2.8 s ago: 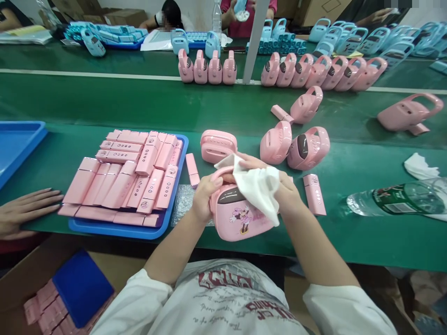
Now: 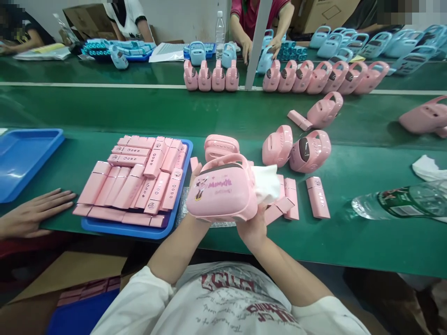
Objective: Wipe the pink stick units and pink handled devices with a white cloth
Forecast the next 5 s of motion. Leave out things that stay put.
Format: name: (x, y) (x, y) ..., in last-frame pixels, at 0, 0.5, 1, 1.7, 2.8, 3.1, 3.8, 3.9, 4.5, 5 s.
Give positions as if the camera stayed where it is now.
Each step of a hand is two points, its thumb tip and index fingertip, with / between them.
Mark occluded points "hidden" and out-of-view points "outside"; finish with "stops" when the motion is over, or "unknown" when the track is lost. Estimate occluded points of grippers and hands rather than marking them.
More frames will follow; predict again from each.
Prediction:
white cloth: (266, 183) (269, 176) (263, 206) (257, 246) (254, 161) (230, 127) (246, 116) (257, 126) (258, 173) (256, 177)
pink handled device: (222, 189) (228, 181) (230, 186) (238, 189) (193, 112) (189, 104) (206, 113) stops
pink handled device: (221, 147) (221, 147) (221, 147) (221, 147) (221, 147) (221, 147) (225, 150) (227, 156) (226, 210) (231, 199)
pink stick unit: (277, 210) (277, 210) (278, 213) (278, 216) (267, 123) (254, 122) (231, 120) stops
left hand: (201, 160)/(220, 165) (204, 159)/(228, 158) (205, 163)/(229, 159) (237, 193)/(243, 191) unknown

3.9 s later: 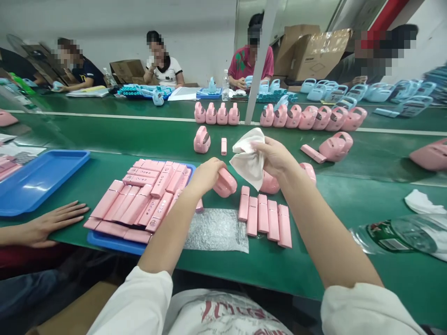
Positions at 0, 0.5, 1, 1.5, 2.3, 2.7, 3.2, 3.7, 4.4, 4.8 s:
white cloth: (249, 158) (251, 198) (250, 202) (238, 189) (214, 210) (229, 197) (243, 202) (263, 196) (247, 199) (226, 216)
pink handled device: (223, 181) (219, 230) (224, 220) (223, 215) (220, 204) (216, 212) (224, 218) (237, 211) (244, 229) (236, 216)
left hand: (214, 172)/(226, 171) (221, 215)/(229, 205) (214, 215)/(224, 199) (226, 220)/(229, 199) (201, 197)/(219, 192) (196, 196)/(218, 192) (228, 243)/(208, 201) (230, 227)/(231, 193) (244, 244)/(243, 212) unknown
right hand: (249, 142)/(247, 143) (251, 193)/(250, 197) (253, 202)/(251, 202) (249, 208)/(240, 192) (222, 232)/(211, 219) (231, 220)/(221, 214) (248, 220)/(241, 217) (259, 202)/(251, 198) (251, 215)/(243, 215) (235, 234)/(226, 224)

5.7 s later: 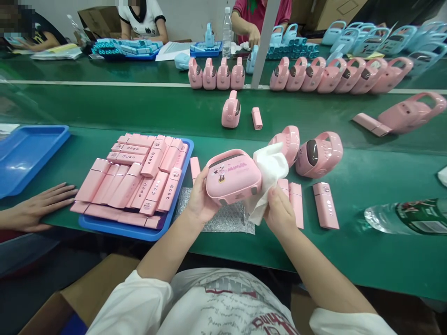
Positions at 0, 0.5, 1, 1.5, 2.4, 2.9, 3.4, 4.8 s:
white cloth: (268, 174) (267, 187) (230, 188) (265, 177) (264, 185) (284, 176) (287, 177) (278, 183)
pink handled device: (233, 177) (240, 183) (224, 174) (232, 184) hidden hidden (186, 100) (186, 100)
pink stick unit: (250, 178) (250, 178) (250, 178) (250, 178) (250, 178) (250, 178) (249, 182) (229, 125)
pink stick unit: (195, 170) (195, 170) (195, 170) (195, 170) (195, 170) (195, 170) (195, 170) (218, 192)
left hand: (210, 165)/(227, 162) (216, 168)/(232, 159) (211, 168)/(236, 172) (222, 171)/(225, 159) unknown
right hand: (269, 187)/(251, 176) (277, 180)/(257, 173) (223, 213)/(213, 203) (259, 183)/(254, 167) (270, 172)/(260, 172) (296, 162)/(291, 160) (298, 164)/(293, 160) (290, 170)/(283, 162)

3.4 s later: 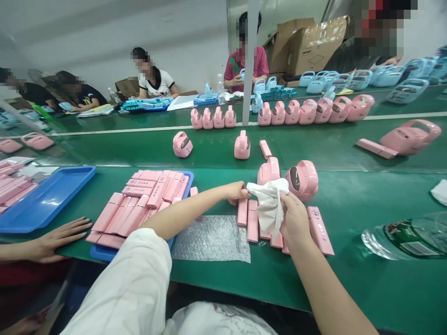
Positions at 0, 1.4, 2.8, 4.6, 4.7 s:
white cloth: (270, 204) (261, 210) (221, 230) (251, 203) (250, 205)
pink stick unit: (242, 209) (218, 163) stops
pink stick unit: (195, 198) (211, 219) (238, 208) (232, 214) (232, 214)
left hand: (251, 199)/(245, 194) (205, 200)/(204, 191) (231, 194)/(248, 202) (227, 190)/(245, 196) (227, 190)/(244, 196)
right hand: (275, 192)/(273, 189) (268, 198)/(265, 191) (232, 248)/(223, 247) (258, 201)/(253, 195) (258, 201)/(253, 195)

